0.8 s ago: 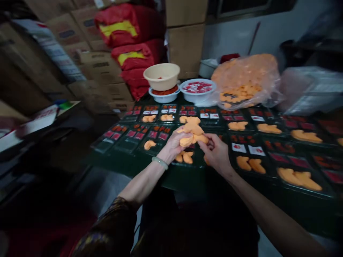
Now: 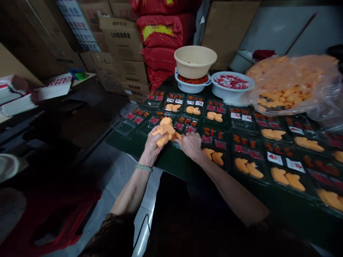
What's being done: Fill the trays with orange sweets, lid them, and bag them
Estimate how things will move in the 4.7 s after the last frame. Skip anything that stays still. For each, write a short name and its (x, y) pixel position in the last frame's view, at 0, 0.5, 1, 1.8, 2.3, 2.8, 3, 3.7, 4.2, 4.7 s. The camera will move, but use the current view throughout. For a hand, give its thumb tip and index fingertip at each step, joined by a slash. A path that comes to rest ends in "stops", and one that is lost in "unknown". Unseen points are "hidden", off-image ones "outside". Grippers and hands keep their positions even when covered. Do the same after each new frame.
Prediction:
handful of orange sweets: (165, 131) (164, 134) (134, 146) (134, 145) (130, 148) (133, 146) (137, 145) (139, 130) (147, 127) (148, 133)
orange sweet: (178, 136) hidden hidden (189, 144) stops
orange sweet: hidden hidden hidden (162, 118) (155, 124) (154, 136) (155, 135) (156, 132) stops
left hand: (167, 134)/(161, 128) (170, 139)/(164, 135) (137, 146)/(133, 143) (137, 147)/(134, 144) (133, 149)/(129, 147) (136, 146)/(132, 144) (141, 146)/(138, 143) (136, 121)/(138, 124) (139, 118)/(144, 121) (145, 125)/(148, 125)
right hand: (177, 139)/(183, 140) (166, 136)/(167, 134) (150, 123)/(149, 124) (162, 121)/(161, 117) (158, 127)/(158, 126) (157, 136)/(150, 135) (144, 134)/(140, 128) (147, 102)/(147, 102) (143, 129)/(139, 120) (157, 100)/(157, 98)

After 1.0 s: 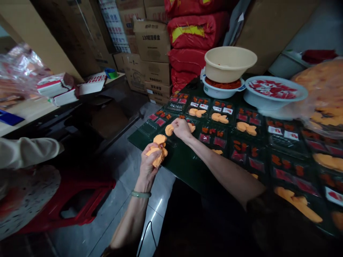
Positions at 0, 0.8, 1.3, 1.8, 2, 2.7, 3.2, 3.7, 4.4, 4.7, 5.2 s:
handful of orange sweets: (158, 150) (158, 149) (153, 152) (157, 149) (160, 149) (164, 134) (171, 131) (171, 138) (165, 138) (176, 141) (158, 149)
orange sweet: hidden (187, 124) (180, 129) (177, 141) (177, 140) (179, 137) stops
left hand: (161, 151)/(157, 146) (161, 152)/(157, 147) (156, 153)/(152, 150) (159, 151)/(155, 147) (164, 151)/(161, 147) (162, 125)/(163, 127) (165, 122)/(169, 125) (169, 129)/(171, 129) (161, 129)/(166, 128) (173, 131)/(176, 132) (158, 139)/(160, 140)
right hand: (173, 126)/(172, 128) (187, 126)/(185, 121) (181, 132)/(182, 132) (179, 141)/(172, 139) (168, 139)/(165, 131) (171, 104)/(171, 104) (168, 134)/(165, 123) (185, 104)/(184, 102) (172, 128)/(168, 121) (181, 136)/(178, 136) (167, 126)/(170, 128)

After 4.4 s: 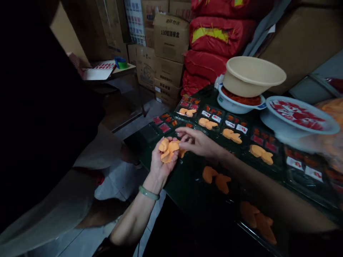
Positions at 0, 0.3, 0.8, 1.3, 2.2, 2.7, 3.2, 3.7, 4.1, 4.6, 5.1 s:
handful of orange sweets: (168, 150) (181, 158) (158, 163) (136, 158) (140, 165) (134, 165) (180, 185) outside outside outside outside
orange sweet: hidden hidden (172, 137) (147, 124) (146, 134) (146, 134) (146, 134) (146, 134) (146, 134) (146, 134) hidden
left hand: (165, 138)/(172, 139) (180, 145)/(184, 146) (160, 150)/(162, 152) (134, 156)/(137, 148) (143, 153)/(140, 152) (133, 155)/(134, 154) (183, 179)/(180, 170) (188, 157)/(189, 153) (229, 166)/(231, 164) (260, 176)/(261, 173) (308, 201)/(308, 195)
right hand: (179, 140)/(176, 130) (189, 154)/(185, 152) (174, 138)/(177, 140) (142, 129)/(147, 132) (159, 144)/(152, 142) (145, 145)/(142, 136) (190, 162)/(172, 168) outside/(286, 254) outside outside outside

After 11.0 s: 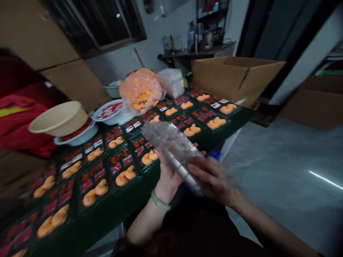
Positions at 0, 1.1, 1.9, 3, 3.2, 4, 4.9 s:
stack of clear plastic lids: (173, 153) (114, 172) (118, 168) (154, 134) (158, 132) (161, 143) (166, 132)
left hand: (157, 151)/(185, 141) (96, 193)/(127, 178) (99, 186)/(132, 184) (154, 143)/(156, 144) (157, 136)/(157, 135) (154, 143)/(154, 143) unknown

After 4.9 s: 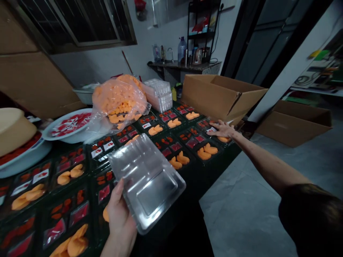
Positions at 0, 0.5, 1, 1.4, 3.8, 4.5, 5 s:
stack of clear plastic lids: (144, 177) (149, 170) (129, 183) (126, 175) hidden (114, 169) (106, 174)
clear plastic lid: (217, 132) (213, 140) stops
clear plastic lid: hidden hidden hidden hidden (185, 113) (165, 122) (165, 122)
right hand: (207, 132)/(211, 123) (134, 214)/(150, 204) (115, 209)/(135, 206) (129, 196)/(132, 198) (180, 112)/(188, 108) (102, 194)/(118, 183) (99, 190)/(109, 188)

